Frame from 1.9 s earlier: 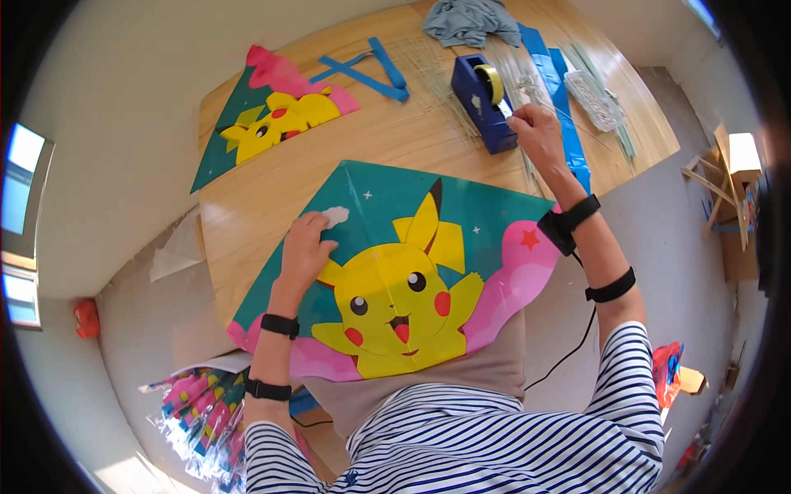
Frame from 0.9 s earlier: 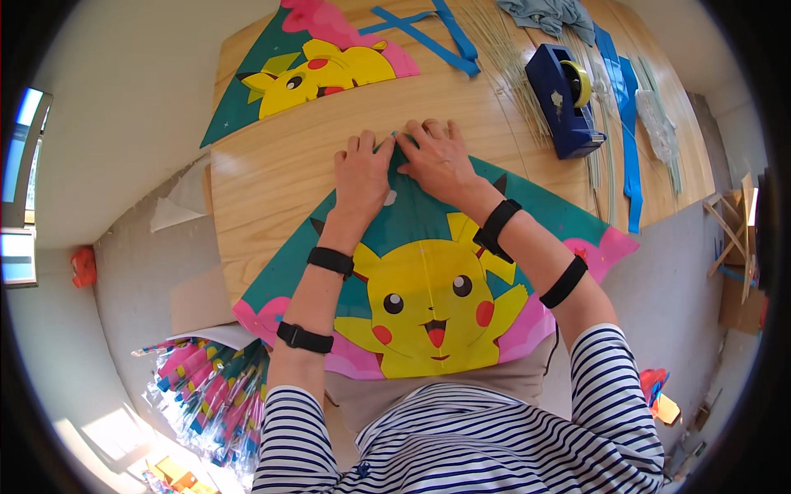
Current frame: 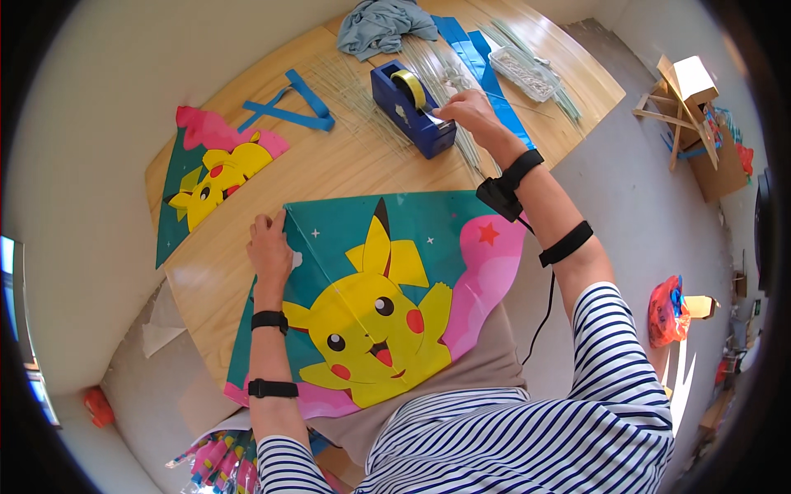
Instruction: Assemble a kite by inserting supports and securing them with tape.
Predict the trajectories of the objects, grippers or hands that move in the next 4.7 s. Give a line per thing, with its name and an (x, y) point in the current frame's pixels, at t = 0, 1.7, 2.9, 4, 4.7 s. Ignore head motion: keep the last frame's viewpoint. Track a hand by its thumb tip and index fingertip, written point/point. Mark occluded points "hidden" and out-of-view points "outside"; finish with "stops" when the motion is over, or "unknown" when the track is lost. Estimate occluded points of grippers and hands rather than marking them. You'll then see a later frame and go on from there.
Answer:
piece of clear tape: (435, 117) (439, 137) (387, 208) (386, 211) (371, 178)
left hand: (283, 236)/(283, 212) (281, 238)/(280, 214) (278, 229)/(272, 228) (276, 234)/(271, 229) (282, 202)/(281, 190)
right hand: (437, 110)/(446, 116) (450, 133)/(447, 134) (393, 208)/(397, 210) (395, 218)/(398, 213) (382, 179)/(384, 176)

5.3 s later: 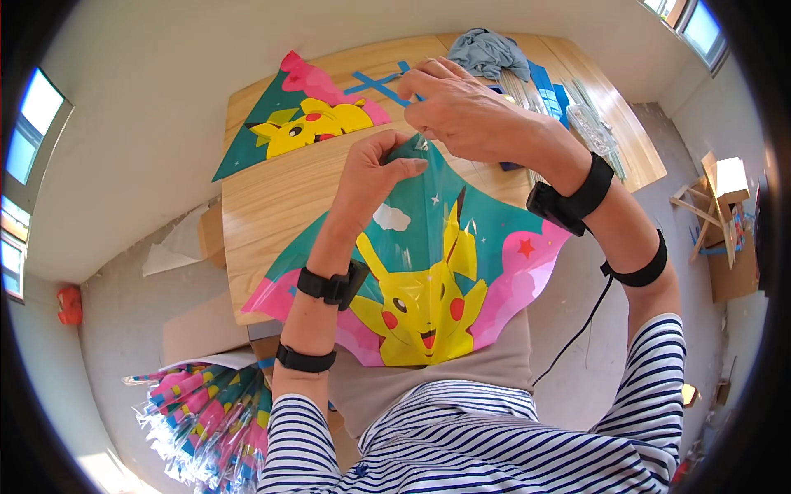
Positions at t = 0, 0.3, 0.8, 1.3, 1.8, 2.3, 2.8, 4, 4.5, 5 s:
left hand: (422, 164)/(423, 148) (424, 163)/(423, 149) (427, 156)/(425, 151) (428, 153)/(425, 154) (425, 154)/(423, 157) (420, 161)/(419, 164) (420, 166)/(418, 165) (404, 153)/(410, 159) (395, 149)/(401, 153) (403, 163)/(404, 160)
right hand: (438, 124)/(426, 123) (433, 124)/(419, 124) (427, 124)/(414, 122) (426, 127)/(413, 121) (430, 121)/(422, 121) (434, 104)/(426, 70) (427, 154)/(426, 129) (423, 160)/(428, 158) stops

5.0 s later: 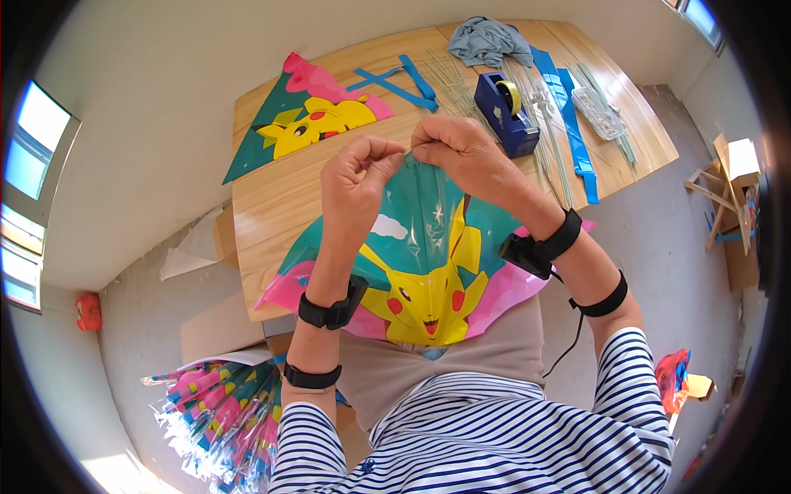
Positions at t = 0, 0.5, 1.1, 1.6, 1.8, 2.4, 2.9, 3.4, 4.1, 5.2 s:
Pikachu kite sail: (424, 261) (424, 260) (422, 261) (424, 255) (418, 261) (411, 251) (213, 225) (281, 225) (402, 210) (366, 234)
left hand: (398, 155)/(399, 152) (392, 150)/(397, 155) (395, 155)/(394, 164) (381, 182)/(367, 160) (380, 181)/(367, 153) (323, 220)/(322, 215) (104, 234)/(106, 240) (261, 119)/(260, 126) (372, 162)/(369, 144) (324, 278)/(302, 231)
right hand: (419, 152)/(426, 150) (416, 157)/(421, 154) (410, 155)/(418, 161) (423, 140)/(429, 147) (412, 150)/(418, 154) (437, 148)/(436, 132) (463, 241)/(467, 226) (415, 289)/(416, 279) (426, 283)/(439, 244) (503, 224)/(497, 225)

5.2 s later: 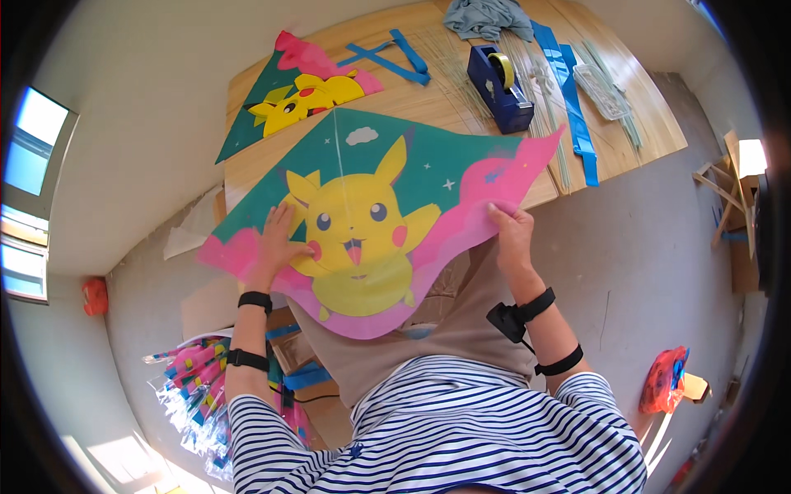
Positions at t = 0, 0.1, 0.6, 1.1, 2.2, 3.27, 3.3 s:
Pikachu kite sail: (350, 210) (332, 208) (315, 207) (305, 201) (322, 209) (324, 233) (324, 233)
left hand: (312, 253)/(291, 207) (293, 249)/(279, 202) (330, 234)/(306, 200) (331, 241)/(300, 202) (351, 254)/(314, 219) (374, 198)/(371, 183) (378, 193)/(375, 180)
right hand: (492, 203)/(486, 204) (476, 217)/(471, 218) (453, 272)/(462, 276) (454, 232)/(459, 204) (484, 143)/(481, 142) (477, 188)/(478, 185) (480, 192)/(483, 188)

